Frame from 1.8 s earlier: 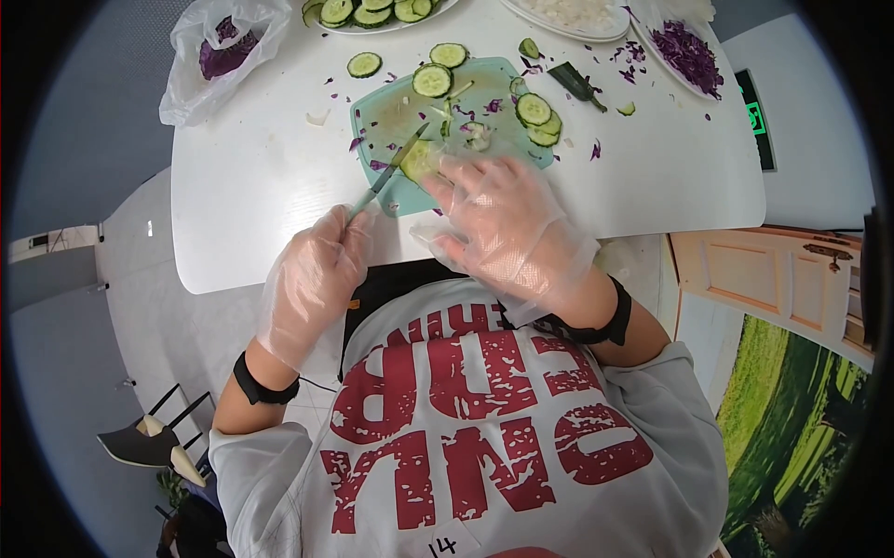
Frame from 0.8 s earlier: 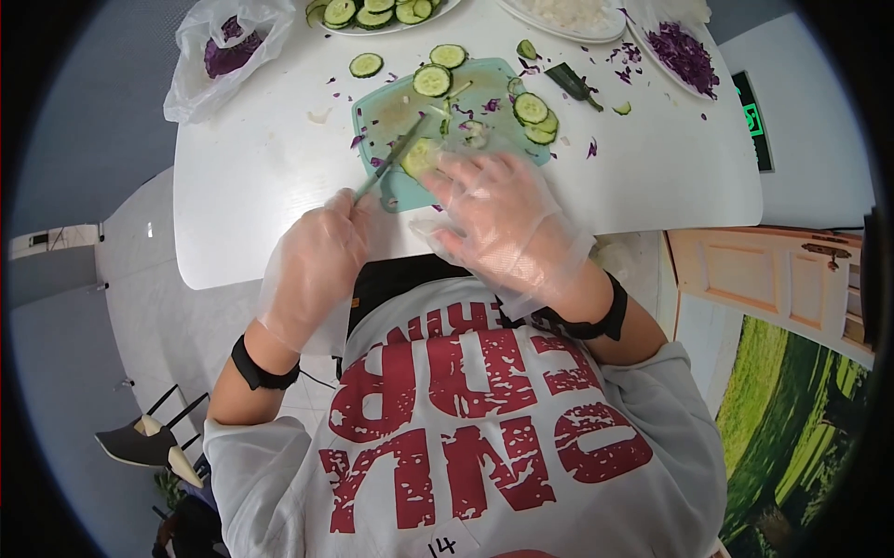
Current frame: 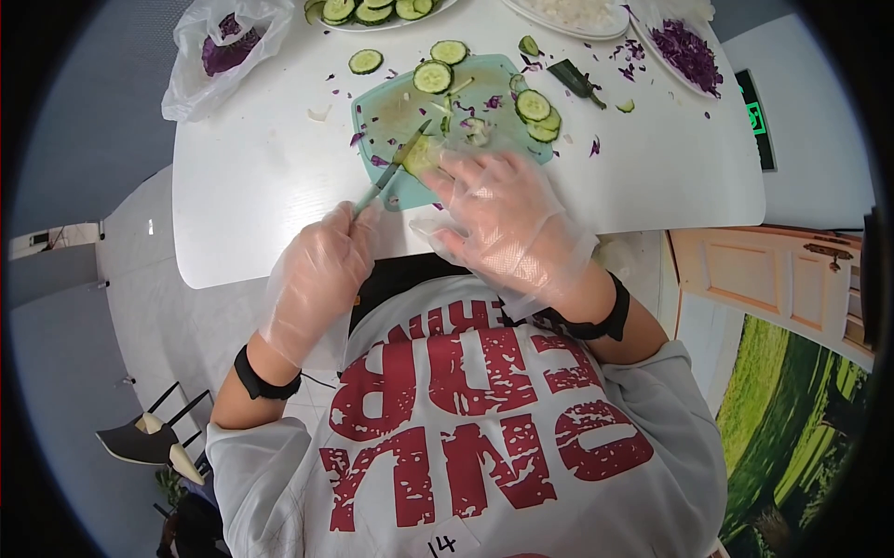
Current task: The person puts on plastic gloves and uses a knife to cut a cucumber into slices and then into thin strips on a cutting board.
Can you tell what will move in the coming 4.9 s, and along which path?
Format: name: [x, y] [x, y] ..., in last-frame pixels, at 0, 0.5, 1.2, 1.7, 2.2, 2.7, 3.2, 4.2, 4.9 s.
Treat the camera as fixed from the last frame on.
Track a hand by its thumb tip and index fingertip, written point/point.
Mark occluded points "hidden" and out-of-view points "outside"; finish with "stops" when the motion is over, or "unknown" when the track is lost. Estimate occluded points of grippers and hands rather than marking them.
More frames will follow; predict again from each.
teal-handled knife: [387, 173] [388, 175] [372, 155] [383, 174] [378, 165] [381, 134] [367, 19] outside [371, 153]
bunch of thin cucumber strips: hidden hidden hidden [411, 143] [413, 135] [429, 117] [416, 16] outside outside
left hand: [368, 218]/[353, 238] [367, 216]/[351, 235] [352, 201]/[342, 215] [360, 211]/[344, 206] [358, 202]/[334, 196] [365, 159]/[336, 152] [351, 41]/[325, 39] [305, 4]/[280, 14] [329, 203]/[330, 205]
right hand: [447, 232]/[431, 178] [448, 233]/[430, 177] [447, 232]/[432, 176] [454, 203]/[437, 132] [441, 160]/[408, 121] [446, 114]/[435, 96] outside outside [482, 175]/[463, 112]

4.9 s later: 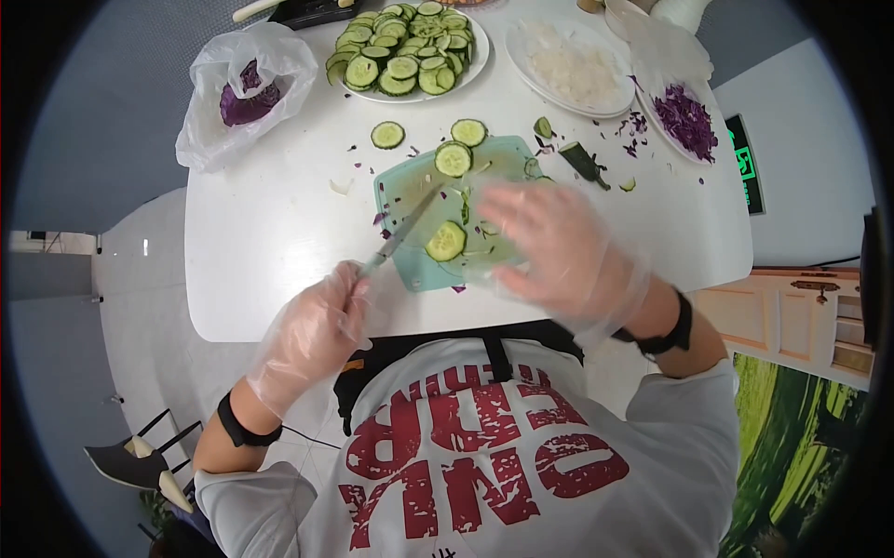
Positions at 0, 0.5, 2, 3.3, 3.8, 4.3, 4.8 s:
teal-handled knife: [397, 237] [410, 255] [410, 251] [415, 254] [414, 252] [402, 266] [411, 259]
left hand: [357, 284]/[357, 284] [381, 306]/[377, 300] [376, 295]/[369, 297] [385, 302]/[375, 307] [381, 294]/[379, 288] [375, 299]/[372, 279] [383, 305]/[377, 306]
right hand: [502, 268]/[487, 207] [466, 314]/[464, 245] [473, 299]/[463, 242] [473, 294]/[465, 240] [474, 294]/[465, 241] [500, 266]/[496, 243] [475, 300]/[466, 258]

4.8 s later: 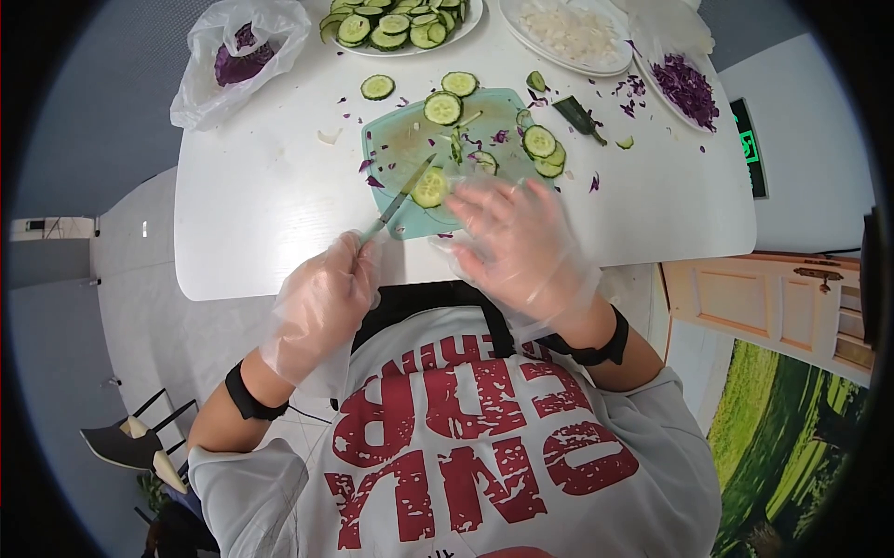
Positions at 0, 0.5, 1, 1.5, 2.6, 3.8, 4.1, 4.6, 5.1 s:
teal-handled knife: [395, 205] [398, 205] [400, 206] [406, 195] [407, 195] [366, 187] [364, 187] stops
left hand: [365, 252]/[359, 254] [375, 250]/[359, 263] [373, 250]/[359, 255] [382, 234]/[366, 247] [386, 229]/[367, 243] [337, 232]/[318, 255] [334, 228]/[320, 245] [339, 218]/[327, 231] [342, 215]/[323, 234]
right hand: [462, 249]/[453, 202] [458, 252]/[452, 203] [456, 251]/[450, 201] [458, 250]/[451, 203] [455, 249]/[450, 202] [466, 176]/[467, 162] [447, 148]/[453, 149] [435, 153]/[437, 149] [437, 159]/[436, 154]

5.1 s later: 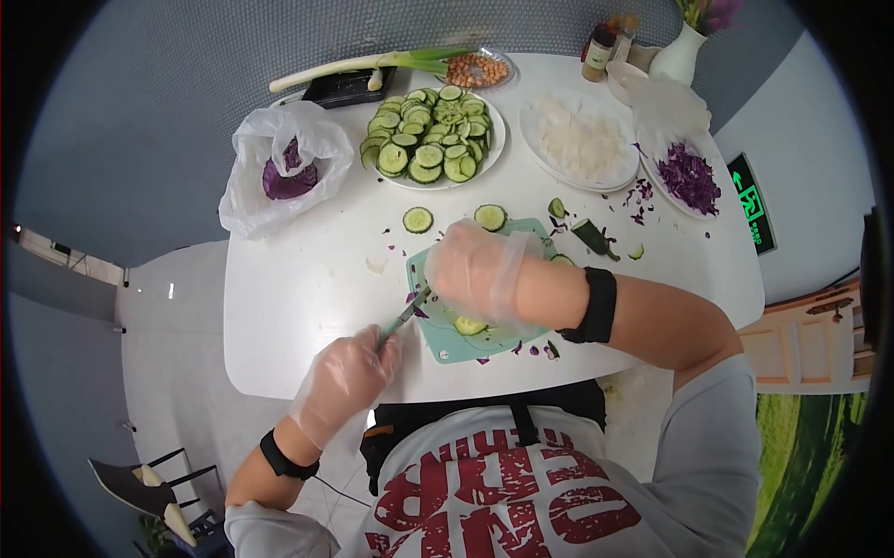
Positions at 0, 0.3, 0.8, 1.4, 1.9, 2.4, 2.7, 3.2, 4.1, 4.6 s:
teal-handled knife: [409, 310] [407, 309] [405, 306] [414, 291] [417, 313] [435, 323] [434, 329] [437, 328] [434, 321] [441, 328]
pinch of thin cucumber strips: hidden hidden [476, 219] [459, 108] [455, 112] [455, 112] hidden hidden hidden hidden
left hand: [393, 340]/[376, 355] [391, 338]/[376, 354] [390, 336]/[377, 351] [406, 316]/[389, 331] [397, 348]/[388, 364] [408, 363]/[402, 370] [412, 360]/[405, 379] [415, 356]/[402, 375] [411, 356]/[400, 371] [414, 370]/[405, 378]
right hand: [473, 289]/[472, 285] [475, 289]/[477, 282] [492, 218]/[498, 216] [468, 111]/[467, 106] [538, 294]/[516, 253] [514, 375]/[500, 336] [506, 381]/[495, 346] [498, 367]/[506, 356] [494, 367]/[478, 329] [493, 368]/[477, 327]

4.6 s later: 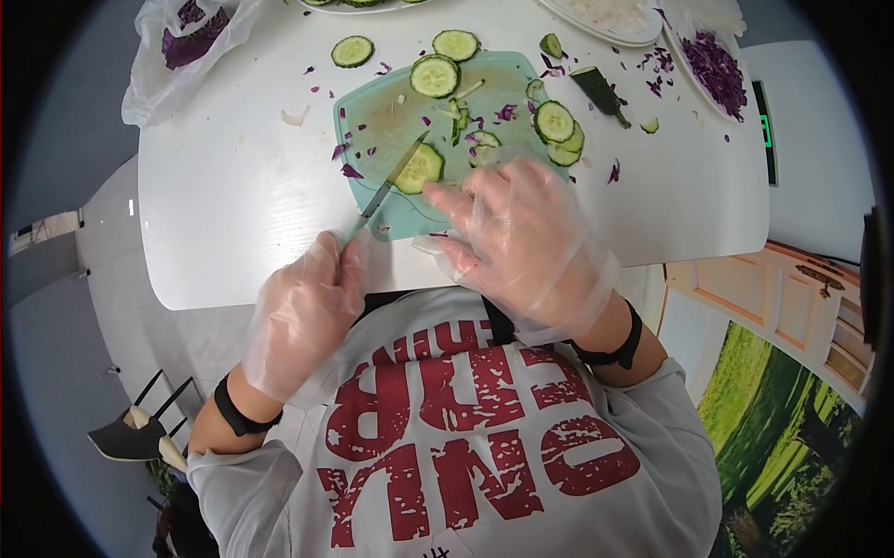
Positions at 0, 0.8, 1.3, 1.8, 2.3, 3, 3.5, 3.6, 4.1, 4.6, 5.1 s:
left hand: [346, 253]/[336, 265] [359, 238]/[336, 255] [353, 235]/[328, 250] [339, 252]/[331, 252] [356, 248]/[335, 259] [363, 243]/[338, 256] [365, 235]/[342, 243] [355, 244]/[331, 251] stops

